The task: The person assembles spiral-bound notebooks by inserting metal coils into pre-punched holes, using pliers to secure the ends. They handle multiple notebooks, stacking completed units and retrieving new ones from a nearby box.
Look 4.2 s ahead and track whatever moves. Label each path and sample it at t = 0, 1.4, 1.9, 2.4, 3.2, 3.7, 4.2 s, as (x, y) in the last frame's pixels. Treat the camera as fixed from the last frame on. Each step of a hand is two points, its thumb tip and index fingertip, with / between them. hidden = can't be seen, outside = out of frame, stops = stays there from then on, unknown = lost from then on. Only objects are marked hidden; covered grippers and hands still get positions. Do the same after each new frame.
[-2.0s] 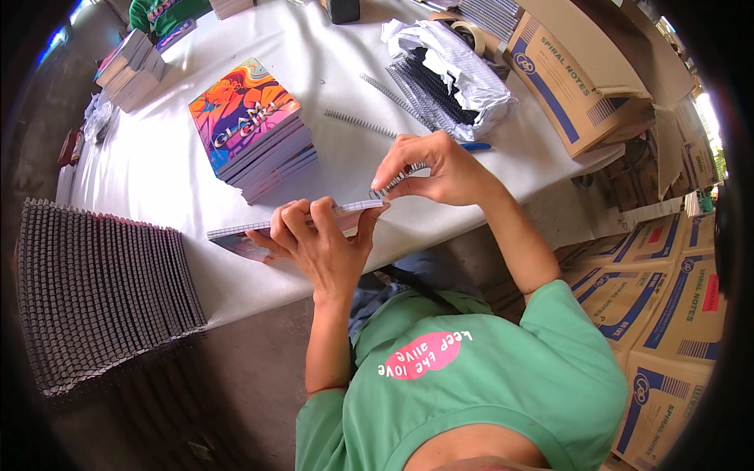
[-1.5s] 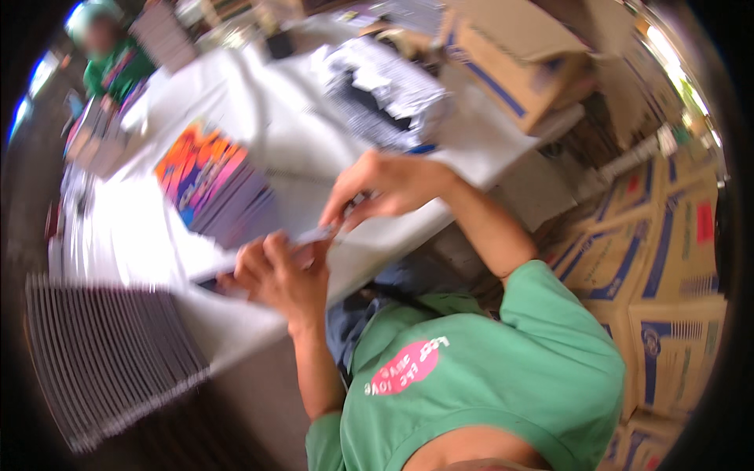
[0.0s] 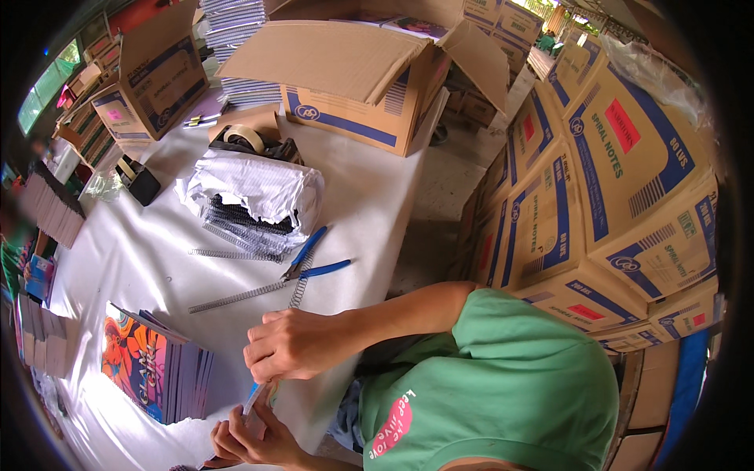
black spiral coil: (296, 300) (299, 308) (302, 299) (291, 303) (325, 356) (358, 369) (343, 360)
left hand: (252, 399)/(237, 412) (251, 399)/(225, 407) (241, 400)/(223, 412) (252, 389)/(230, 410) (291, 392)/(269, 413) (298, 402)/(266, 418) (280, 391)/(244, 407)
right hand: (272, 385)/(269, 376) (270, 386)/(259, 375) (267, 384)/(254, 374) (269, 385)/(251, 375) (285, 344)/(253, 357) (219, 227)/(203, 234) (167, 288)/(151, 293)

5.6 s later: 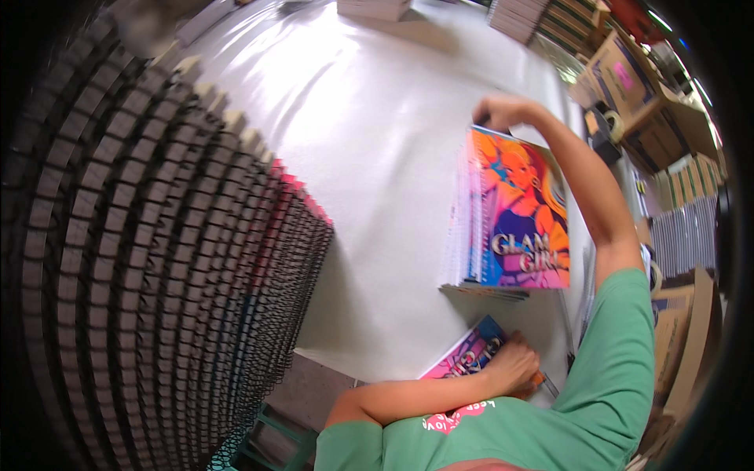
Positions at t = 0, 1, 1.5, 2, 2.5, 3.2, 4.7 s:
colorful Glam Girl notebook: (474, 359) (498, 408) (497, 397) (500, 399) (495, 392) (497, 403) (505, 407)
black spiral coil: (549, 384) (550, 442) (558, 435) (560, 433) (555, 421) (547, 423) (516, 402)
black rubber pad: (482, 119) (556, 394) (550, 398) (565, 382) (570, 402) (546, 410) (462, 366)
left hand: (529, 388)/(521, 364) (532, 420)/(508, 411) (535, 416)/(516, 406) (540, 417)/(536, 399) (536, 417)/(547, 387) (513, 407)/(496, 393) (492, 402)/(452, 354)
right hand: (480, 128)/(481, 127) (573, 441)/(539, 381) (561, 421)/(560, 406) (569, 399)/(568, 403) (555, 392)/(552, 389) (546, 393)/(536, 396) (502, 374)/(490, 372)

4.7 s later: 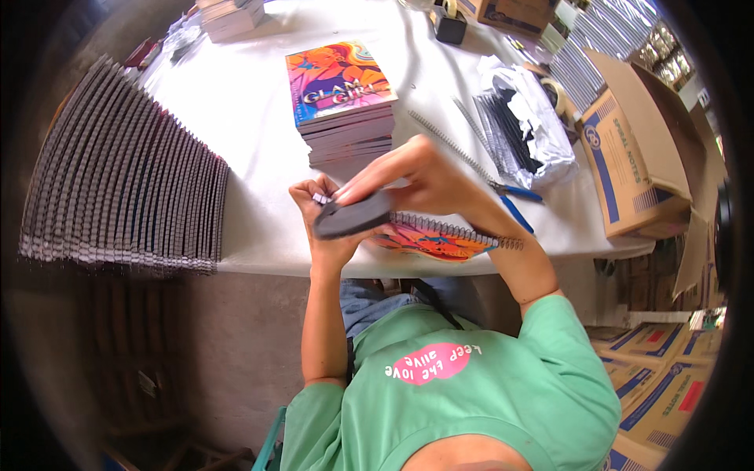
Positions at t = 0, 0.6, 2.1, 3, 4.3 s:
colorful Glam Girl notebook: (415, 233) (397, 173) (331, 141) (46, 158) (46, 140)
black spiral coil: (424, 224) (411, 145) (325, 76) (92, 130) (61, 133)
black rubber pad: (353, 215) (372, 191) stops
blue-handled pliers: (514, 200) (516, 201) (463, 220) stops
colorful Glam Girl notebook: (338, 80) (338, 80) (338, 80) (338, 80) (395, 42)
left hand: (391, 229)/(318, 192) (337, 202)/(324, 198) (229, 186)/(191, 160) (16, 240)/(26, 214) (332, 193)/(300, 171)
right hand: (379, 193)/(351, 186) (508, 222)/(519, 190) (451, 222)/(462, 174) (94, 65)/(102, 61) (422, 57)/(430, 52)

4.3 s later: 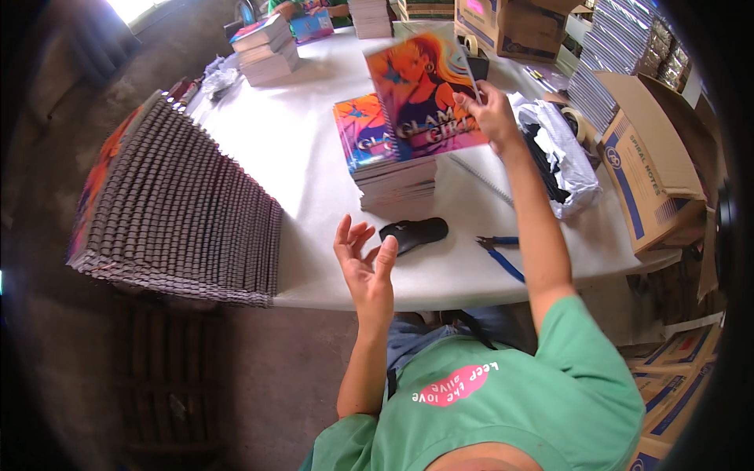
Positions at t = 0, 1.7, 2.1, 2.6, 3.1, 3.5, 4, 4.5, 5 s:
black rubber pad: (413, 233) (413, 233) (413, 233) (413, 233) (413, 233) (413, 233) (411, 234) (489, 255) (467, 231)
colorful Glam Girl notebook: (426, 94) (402, 271) (407, 266) (410, 267) (406, 267) (408, 266) (406, 271) stops
black spiral coil: (483, 180) (482, 195) (504, 242) (519, 262) (522, 251) (518, 251) (519, 284) (526, 276) (515, 282)
left hand: (385, 237)/(353, 217) (459, 267)/(443, 245) (463, 262)/(447, 245) (468, 267)/(448, 269) (475, 257)/(444, 262) (479, 262)/(450, 267) (475, 279)/(435, 263) (467, 270)/(423, 272) (469, 274)/(415, 242)
right hand: (450, 105)/(457, 98) (477, 201)/(463, 184) (491, 248)/(483, 237) (505, 264)/(493, 256) (503, 255)/(497, 226) (508, 256)/(489, 249) (440, 238)/(413, 223) (492, 247)/(486, 255) (467, 228)/(455, 224)

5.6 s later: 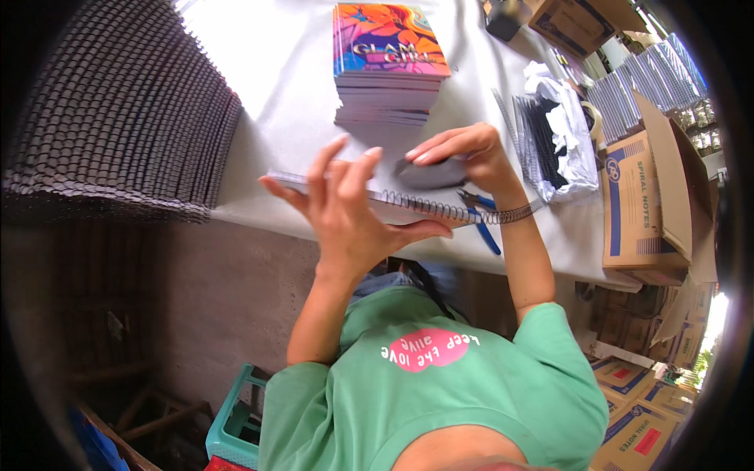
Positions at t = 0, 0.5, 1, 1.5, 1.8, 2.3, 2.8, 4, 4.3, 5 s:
black rubber pad: (431, 173) (491, 179) (432, 206) (357, 166) (366, 150) (456, 127) stops
blue-handled pliers: (482, 215) (482, 215) (482, 215) (482, 215) (482, 215) (488, 217) (470, 226) (480, 209) stops
colorful Glam Girl notebook: (377, 205) (400, 206) (388, 203) (416, 212) (419, 215) (423, 139) (431, 130) hidden hidden hidden
black spiral coil: (471, 215) (482, 203) (475, 214) (430, 205) (425, 205) (434, 133) (437, 128) hidden hidden (69, 49)
left hand: (446, 220)/(377, 152) (419, 212)/(351, 183) (401, 205)/(316, 166) (403, 208)/(316, 174) (388, 194)/(323, 165) (403, 177)/(390, 153) (406, 183)/(404, 158) unknown
right hand: (436, 161)/(425, 165) (451, 174)/(439, 175) (430, 178)/(413, 174) (390, 164)/(365, 150) (405, 144)/(382, 137) (479, 232)/(495, 203) (436, 246)/(437, 204) unknown

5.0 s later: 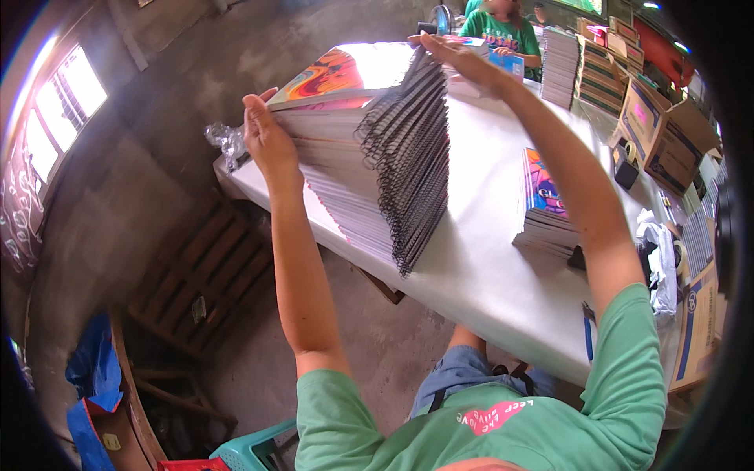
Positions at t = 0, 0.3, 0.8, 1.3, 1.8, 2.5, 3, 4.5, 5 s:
black spiral coil: (398, 94) (381, 92) (389, 81) (389, 81) (389, 81) hidden hidden hidden hidden
colorful Glam Girl notebook: (544, 183) (544, 183) (544, 183) (551, 184) (598, 181) (530, 284) (514, 298) (506, 306) (508, 302)
black spiral coil: hidden hidden hidden hidden hidden (615, 258) (607, 340) (584, 318) (585, 323)
left hand: (245, 96)/(274, 93) (243, 92)/(273, 91) (225, 109)/(231, 101) (553, 215)/(529, 189) (560, 216)/(537, 186) (546, 283)/(555, 274) (562, 300)/(556, 283) (570, 307)/(543, 304) (573, 308)/(550, 297)
right hand: (425, 37)/(411, 39) (407, 34)/(414, 26) (442, 34)/(444, 32) (559, 189)/(563, 193) (602, 190)/(616, 185) (614, 253)/(621, 232) (619, 305)/(613, 278) (593, 302)/(584, 303) (581, 314)/(589, 301)

